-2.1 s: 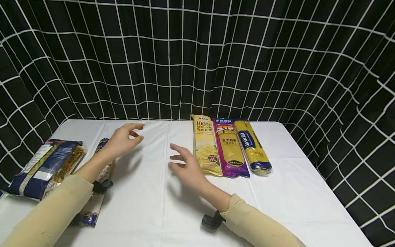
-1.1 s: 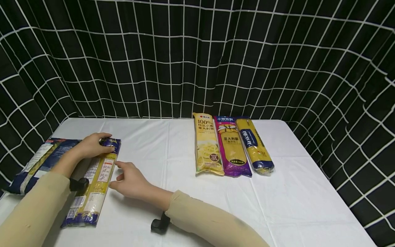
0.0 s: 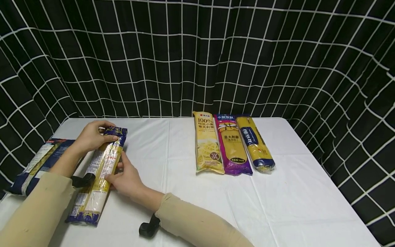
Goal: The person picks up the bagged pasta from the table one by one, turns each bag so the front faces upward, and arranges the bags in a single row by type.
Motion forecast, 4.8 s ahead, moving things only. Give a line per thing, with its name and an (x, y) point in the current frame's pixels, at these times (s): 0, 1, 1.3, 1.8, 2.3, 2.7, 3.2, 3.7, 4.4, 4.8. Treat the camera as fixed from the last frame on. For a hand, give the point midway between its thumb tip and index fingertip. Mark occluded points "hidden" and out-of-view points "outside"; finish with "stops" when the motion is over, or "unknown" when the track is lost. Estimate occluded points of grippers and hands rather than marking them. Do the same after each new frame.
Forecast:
yellow spaghetti pack with dark blue ends: (101, 173) (120, 167) (121, 168) (120, 166) (121, 167) (127, 164) (126, 165) (124, 164) (135, 155) (139, 154)
left hand: (133, 131) (149, 124) (149, 125) (145, 123) (146, 123) (146, 123) (145, 122) (145, 122) (148, 125) (154, 130)
right hand: (129, 159) (142, 152) (142, 152) (146, 148) (145, 147) (148, 144) (152, 141) (153, 144) (161, 136) (167, 137)

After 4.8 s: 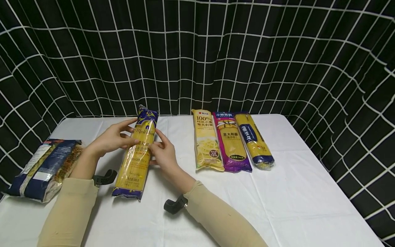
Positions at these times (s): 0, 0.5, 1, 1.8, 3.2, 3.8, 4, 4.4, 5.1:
yellow spaghetti pack with dark blue ends: (138, 153) (155, 149) (177, 139) (183, 139) stops
Agnesi fusilli pasta bag: (46, 169) (46, 169) (46, 169) (46, 169) (46, 169) (46, 169) (46, 169) (51, 167) (59, 166)
left hand: (153, 128) (162, 126) (182, 120) (188, 122) (171, 128) (102, 130) (84, 139) (76, 141) (80, 143)
right hand: (166, 135) (177, 131) (196, 126) (200, 127) (198, 131) (156, 142) (136, 148) (115, 155) (100, 160)

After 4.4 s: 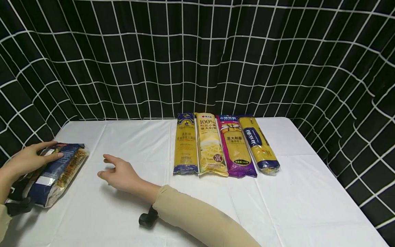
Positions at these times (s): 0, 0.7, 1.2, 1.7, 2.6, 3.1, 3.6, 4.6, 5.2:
Agnesi fusilli pasta bag: (53, 172) (61, 172) (67, 171) (77, 165) (93, 158) (94, 157) (93, 158) (103, 151) (105, 147)
left hand: (79, 144) (83, 146) (87, 146) (94, 142) (113, 130) (124, 130) (117, 129) (121, 124) (126, 130)
right hand: (118, 159) (103, 164) (104, 166) (108, 157) (117, 149) (114, 150) (118, 150) (131, 145) (132, 143)

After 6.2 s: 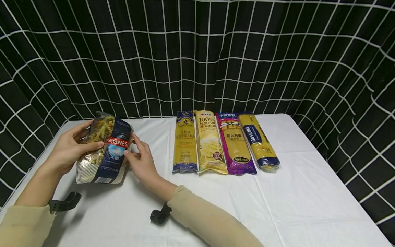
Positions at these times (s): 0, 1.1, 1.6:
Agnesi fusilli pasta bag: (106, 150) (125, 143) (131, 132)
left hand: (116, 130) (130, 130) (140, 119)
right hand: (144, 140) (156, 128) (159, 121)

